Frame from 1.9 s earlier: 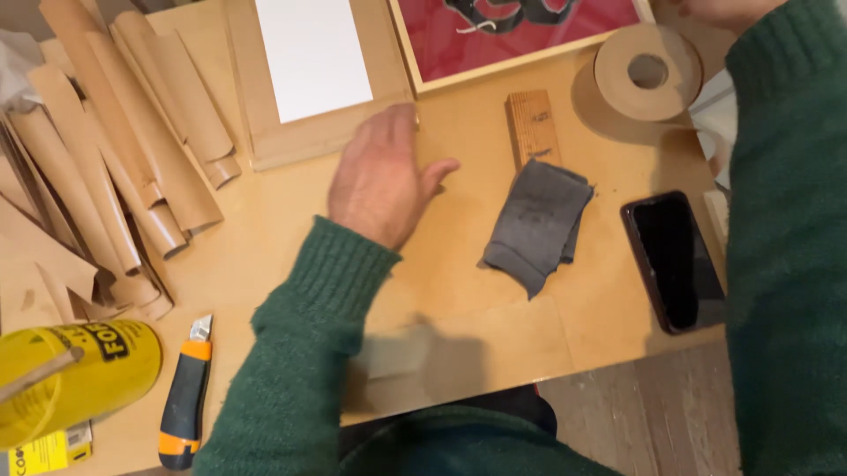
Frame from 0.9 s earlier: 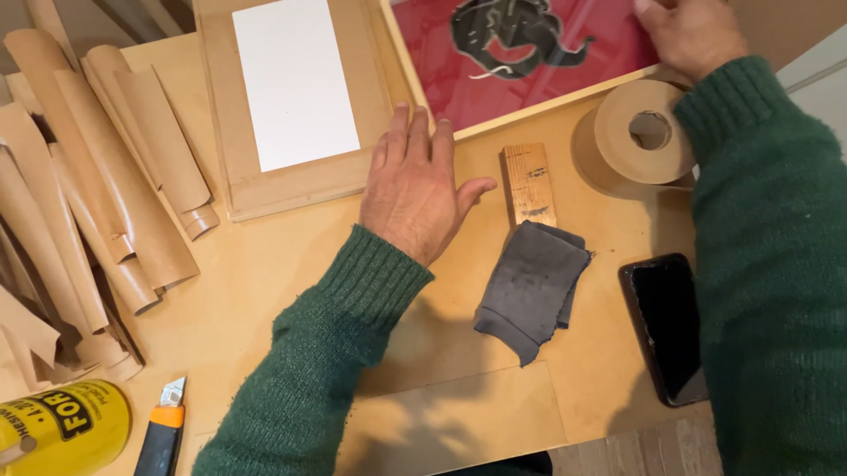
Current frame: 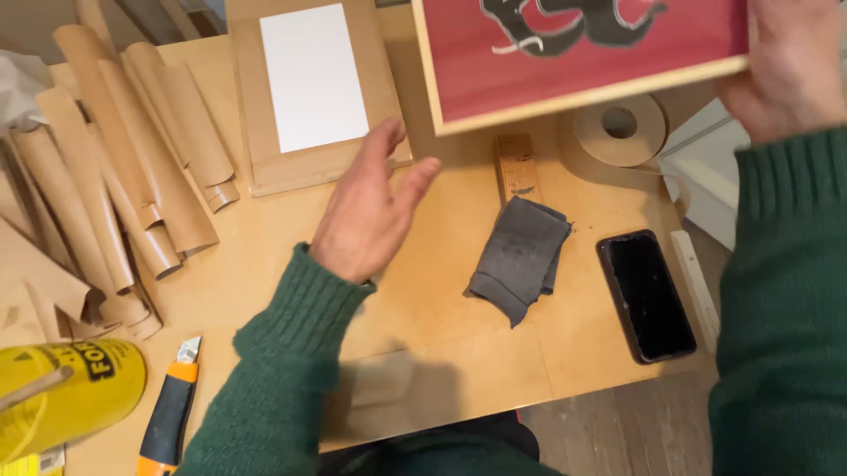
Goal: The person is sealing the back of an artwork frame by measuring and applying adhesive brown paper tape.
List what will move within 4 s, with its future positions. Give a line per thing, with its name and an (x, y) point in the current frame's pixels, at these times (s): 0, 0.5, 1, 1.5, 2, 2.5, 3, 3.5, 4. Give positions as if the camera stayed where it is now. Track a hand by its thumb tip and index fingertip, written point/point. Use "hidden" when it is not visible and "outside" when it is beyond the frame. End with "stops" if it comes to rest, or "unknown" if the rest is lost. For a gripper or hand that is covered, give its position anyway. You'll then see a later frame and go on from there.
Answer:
wooden frame with red artwork and white backing: (582, 33) (481, 280) (380, 474) (304, 452) (354, 358) (379, 313) (384, 292) (385, 287) (388, 282)
folded grey cloth: (520, 258) hidden hidden hidden (566, 258) (592, 258) stops
left hand: (428, 167)/(390, 121) outside/(170, 365) outside outside outside/(165, 428) (217, 391)/(219, 352) (226, 373)/(224, 328) (236, 360)/(230, 318) (284, 228)/(246, 198)

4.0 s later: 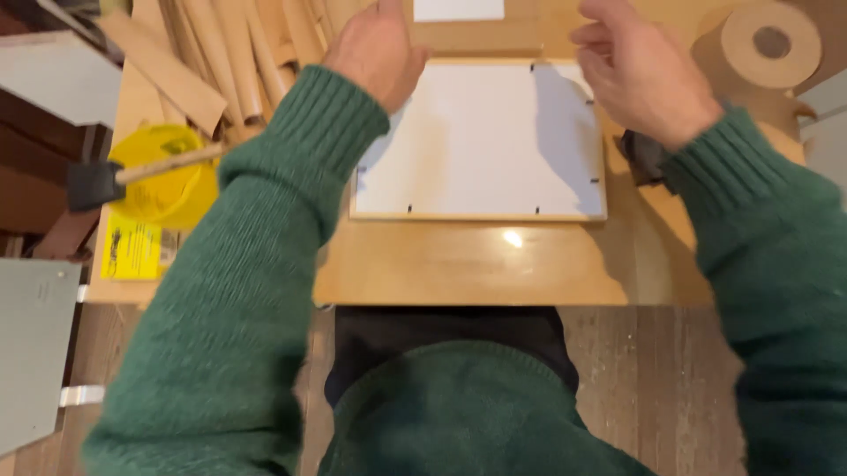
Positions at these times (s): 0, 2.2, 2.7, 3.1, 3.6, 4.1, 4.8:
frame with brown paper-taped back: (461, 13) outside outside outside outside outside outside
left hand: (418, 42)/(389, 11) outside outside outside outside (526, 204)/(530, 183) (404, 322)/(408, 342)
right hand: (588, 54)/(591, 7) outside outside (777, 37)/(779, 38) (758, 48)/(766, 47) outside (554, 24)/(590, 11)

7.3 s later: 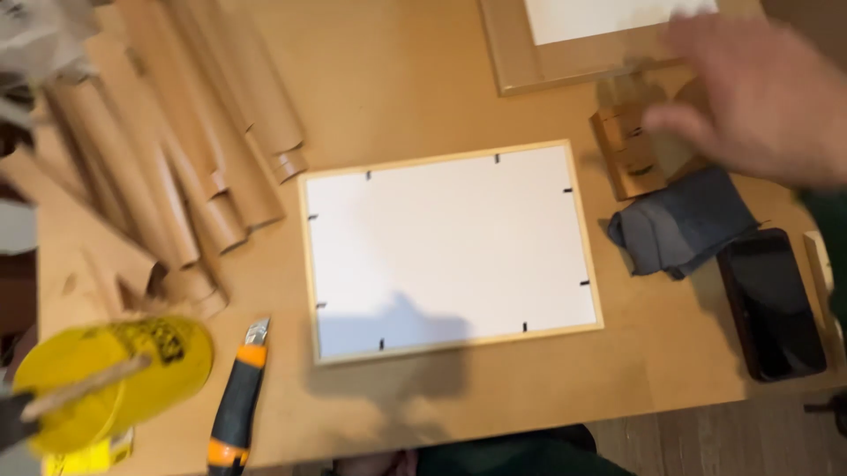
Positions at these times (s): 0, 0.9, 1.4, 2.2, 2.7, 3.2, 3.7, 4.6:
strip of brown paper tape: hidden hidden (183, 254) outside outside outside outside (476, 475)
right hand: (662, 112)/(684, 25) (311, 433)/(300, 354) (249, 338)/(246, 270) outside outside (646, 471)/(661, 440) outside (610, 439)/(622, 430)

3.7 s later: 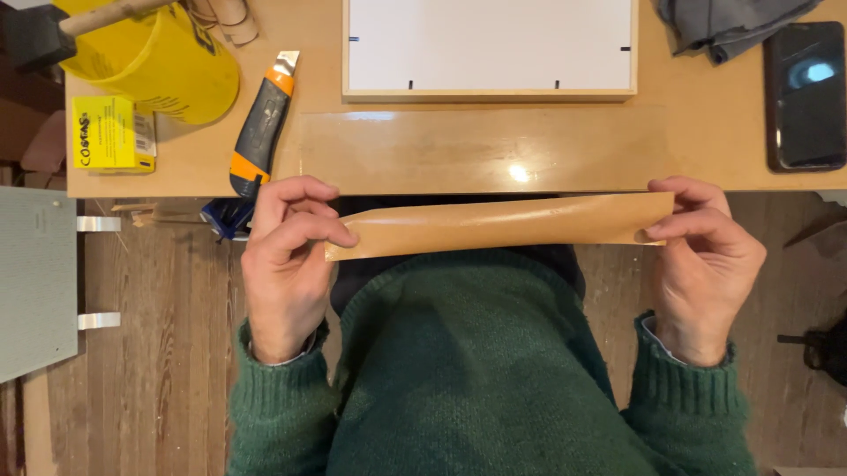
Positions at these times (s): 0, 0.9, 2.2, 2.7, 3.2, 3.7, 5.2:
wooden frame with red artwork and white backing: (488, 37) (488, 37) (488, 37) (488, 37) (488, 37) (500, 34) (507, 3)
strip of brown paper tape: (500, 223) (502, 177) (502, 157) stops
black foam brush with wooden handle: (86, 21) (86, 21) (86, 21) (86, 21) (86, 21) (86, 21) (118, 37)
left hand: (339, 234)/(348, 235) (370, 178)/(372, 162) (375, 213)/(334, 143) (345, 210)/(305, 134) (383, 171)/(330, 90) (398, 161)/(345, 85) (168, 169)/(114, 144)
right hand: (655, 220)/(654, 227) (638, 165)/(653, 157) (637, 218)/(714, 89) (647, 214)/(712, 90) (661, 163)/(708, 70) (644, 101)/(663, 62) (140, 57)/(96, 15)

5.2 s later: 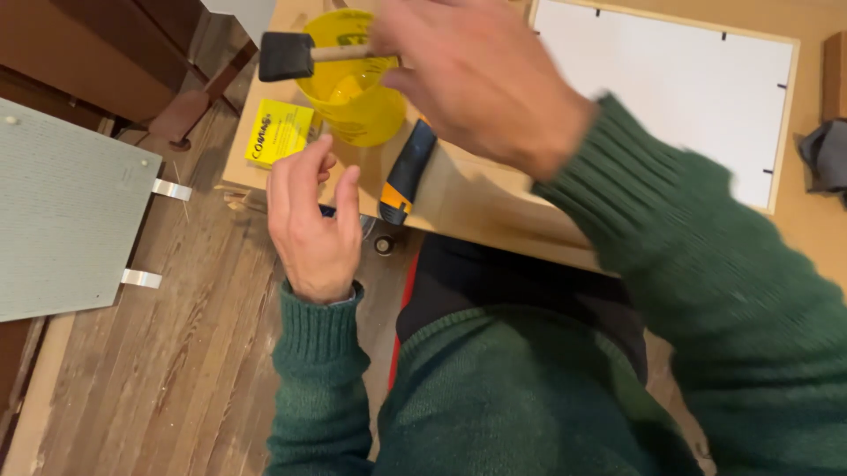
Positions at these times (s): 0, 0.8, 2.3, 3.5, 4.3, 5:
black foam brush with wooden handle: (337, 53) (493, 73) (645, 207) (834, 261) outside outside
orange and black utility knife: (409, 167) (409, 167) (409, 167) (479, 219) (477, 224) (471, 218)
left hand: (352, 173)/(327, 143) (385, 178)/(392, 150) (440, 189)/(424, 151) (467, 246)/(486, 199) (466, 245)/(478, 201) (454, 241)/(465, 198)
right hand: (400, 89)/(394, 53) (535, 75)/(546, 40) (685, 196)/(683, 198) outside outside/(845, 263) outside

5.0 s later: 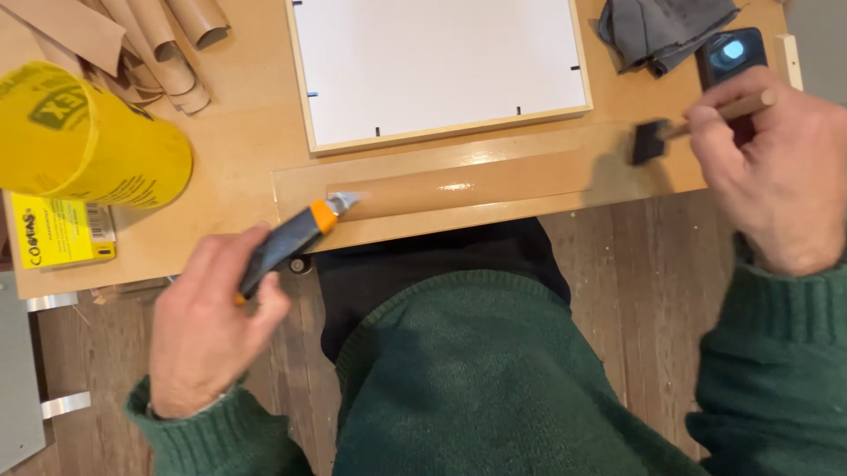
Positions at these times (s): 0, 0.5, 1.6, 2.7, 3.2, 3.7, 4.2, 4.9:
strip of brown paper tape: (463, 185) (463, 185) (583, 190) (402, 229) (501, 190) (500, 192) (492, 192) (472, 194)
black foam brush with wooden handle: (688, 127) (637, 159) (617, 186) (468, 205) (593, 180) (581, 178) (581, 179) (567, 170)
orange and black utility knife: (287, 242) (219, 195) (221, 184) (215, 189) (207, 192) (195, 202) stops
left hand: (271, 277)/(261, 229) (211, 229)/(193, 201) (212, 220)/(198, 193) (210, 229)/(195, 198) (210, 228)/(180, 205) (369, 199)/(351, 178) (367, 194)/(327, 165) (360, 199)/(324, 161)
right hand: (685, 111)/(686, 112) (652, 144)/(649, 146) (641, 174)/(639, 175) (494, 197)/(487, 185) (619, 168)/(615, 166) (605, 161)/(602, 158) (605, 166)/(601, 161) (597, 155)/(592, 150)

